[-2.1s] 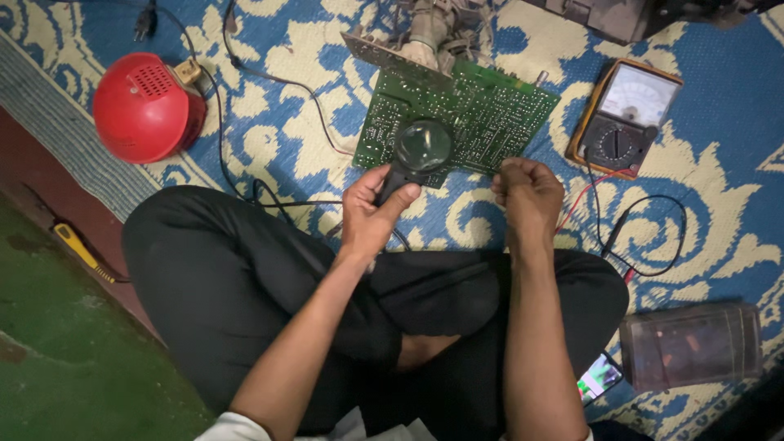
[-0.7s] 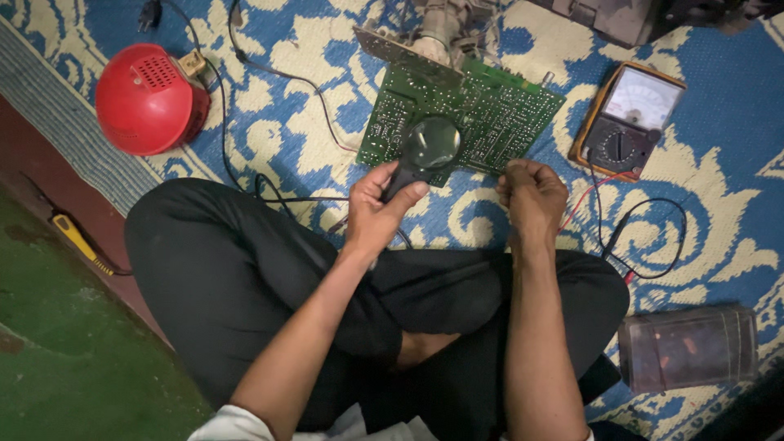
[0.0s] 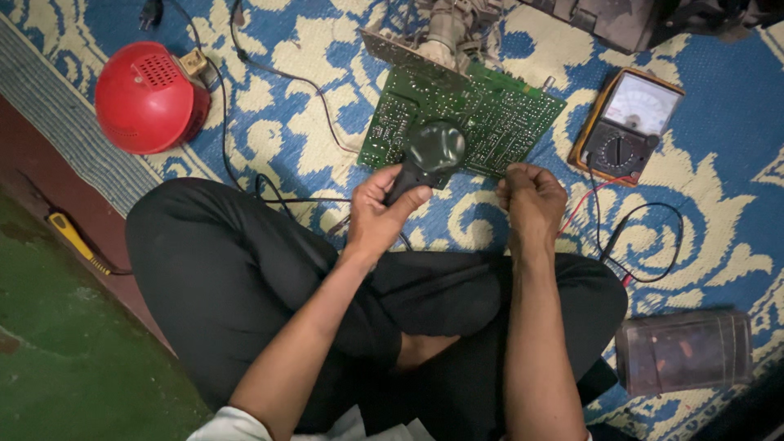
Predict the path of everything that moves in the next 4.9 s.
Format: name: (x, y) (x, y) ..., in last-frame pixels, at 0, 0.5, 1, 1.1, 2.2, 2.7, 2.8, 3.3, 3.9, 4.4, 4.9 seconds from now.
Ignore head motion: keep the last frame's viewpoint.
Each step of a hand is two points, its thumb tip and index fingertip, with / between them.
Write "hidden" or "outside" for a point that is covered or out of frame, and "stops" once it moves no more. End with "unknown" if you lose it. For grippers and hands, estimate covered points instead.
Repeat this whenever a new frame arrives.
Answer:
black magnifying glass: (428, 158) (428, 166) (429, 221) (454, 222) hidden hidden hidden hidden hidden hidden hidden
yellow soldering iron: (65, 227) (65, 227) hidden hidden (25, 247) hidden hidden hidden hidden hidden hidden
left hand: (427, 193)/(421, 172) (428, 199)/(423, 180) (430, 249)/(431, 228) (421, 267)/(423, 228) (111, 255)/(85, 254) unknown
right hand: (514, 167)/(510, 169) (512, 167)/(508, 168) (455, 214)/(451, 206) (494, 222)/(491, 215) unknown

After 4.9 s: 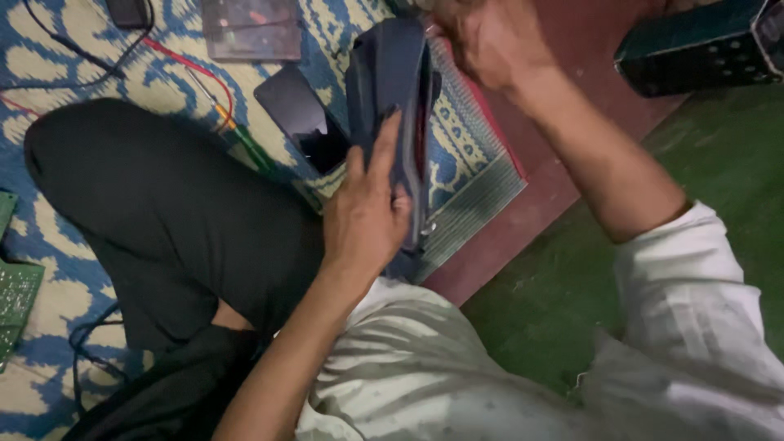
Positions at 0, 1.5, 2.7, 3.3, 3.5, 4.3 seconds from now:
small round flux tin: hidden hidden (26, 303) outside outside outside
left hand: (399, 192)/(389, 113) (410, 185)/(393, 108) (41, 316)/outside outside outside outside
right hand: (437, 50)/(436, 31) (428, 101)/(422, 86) (80, 320)/outside outside outside outside

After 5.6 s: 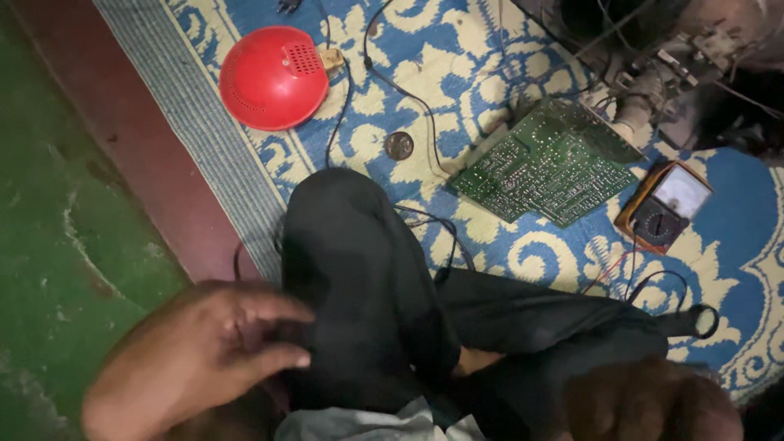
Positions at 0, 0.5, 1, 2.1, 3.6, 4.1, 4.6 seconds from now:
yellow soldering iron: hidden (567, 281) (554, 296) (581, 309) (594, 333) (561, 300) (565, 293)
small round flux tin: (398, 146) (397, 145) (397, 144) (433, 148) (498, 187) (502, 193) (503, 194)
left hand: (306, 345)/(308, 308) (390, 147)/(392, 131) (382, 173)/(397, 133) (417, 170)/(433, 125) (486, 210)/(502, 159) (490, 212)/(498, 165) (493, 214)/(499, 165)
right hand: (723, 439)/outside (592, 289)/(573, 296) (550, 295)/(548, 307) (592, 319)/(568, 321) (601, 335)/(589, 330) (567, 300)/(558, 295) (573, 291)/(559, 291)

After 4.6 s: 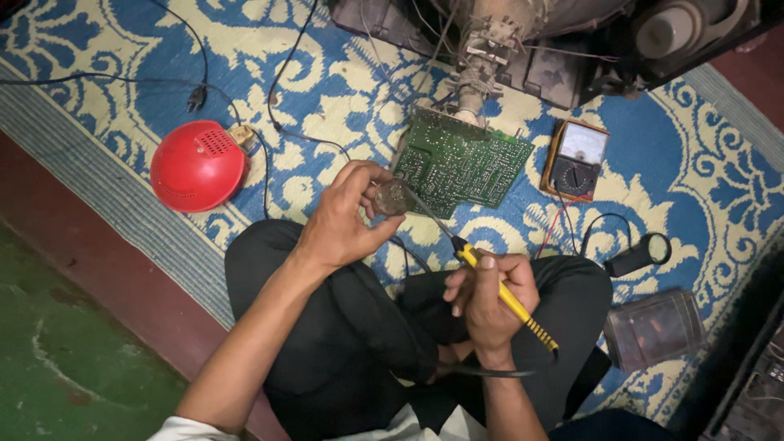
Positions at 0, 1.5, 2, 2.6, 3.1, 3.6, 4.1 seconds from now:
yellow soldering iron: (477, 261) (537, 279) (548, 269) (529, 305) (479, 229) (325, 232) (467, 284)
small round flux tin: (392, 197) (306, 185) stops
left hand: (400, 217)/(387, 175) (299, 199)/(312, 171) (354, 201)/(348, 195) (538, 369)/(536, 322) (474, 409)/(447, 409) (412, 384)/(409, 378) (413, 322)/(414, 313)
right hand: (490, 258)/(483, 262) (541, 265)/(537, 279) (525, 278)/(547, 265) (499, 323)/(542, 299) (497, 263)/(480, 233) (337, 229)/(331, 219) (468, 296)/(480, 283)

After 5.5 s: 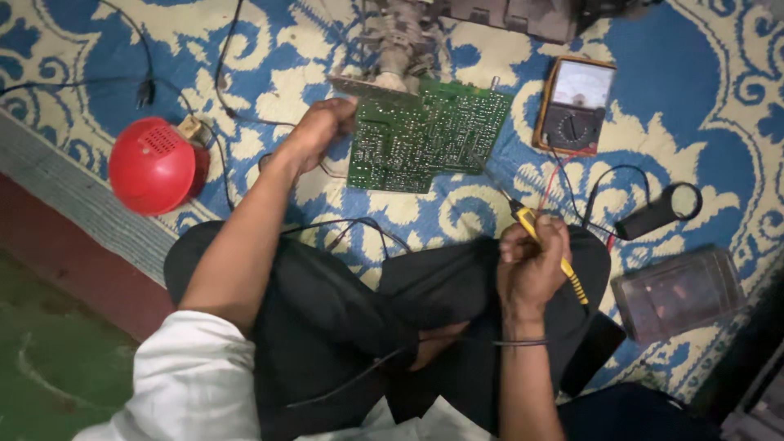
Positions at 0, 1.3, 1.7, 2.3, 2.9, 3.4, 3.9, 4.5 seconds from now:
green circuit board: (423, 135) (431, 139) (429, 144) (432, 144) (433, 144) (432, 143) (432, 143) (434, 154)
yellow soldering iron: (528, 223) (509, 212) (476, 200) (476, 199) (476, 198) (476, 197) (473, 195) (501, 202)
left hand: (353, 105)/(354, 121) (376, 95)/(379, 109) (383, 107)/(398, 116) (381, 105)/(399, 114) (386, 106)/(400, 117) (386, 106)/(403, 114) (384, 108)/(401, 115) (389, 132)/(405, 131)
right hand: (549, 222)/(537, 221) (525, 209)/(514, 208) (494, 197)/(482, 199) (491, 194)/(479, 198) (492, 194)/(478, 198) (489, 195)/(480, 195) (484, 196)/(481, 191) (514, 203)/(510, 194)

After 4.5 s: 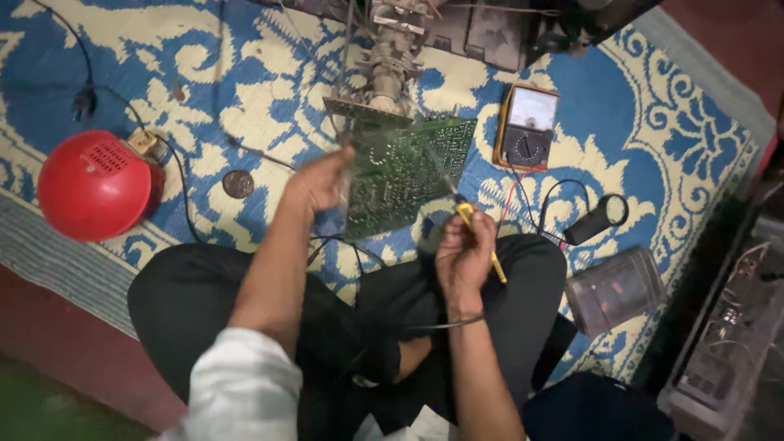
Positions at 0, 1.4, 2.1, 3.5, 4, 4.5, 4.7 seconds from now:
green circuit board: (404, 172) (352, 182) (358, 183) (356, 200) (314, 211) (316, 180) (322, 194)
yellow soldering iron: (467, 217) (536, 220) (536, 220) (527, 228) (527, 234) (515, 233) (518, 231)
left hand: (358, 150)/(371, 148) (419, 229)/(353, 182) (420, 223)/(381, 200) (378, 237)/(358, 198) (327, 204)/(326, 194) (281, 163)/(290, 159) (290, 173)/(302, 158)
right hand: (479, 217)/(474, 209) (556, 226)/(542, 213) (557, 224)/(543, 213) (545, 235)/(536, 222) (542, 241)/(533, 226) (528, 241)/(524, 230) (530, 240)/(525, 229)

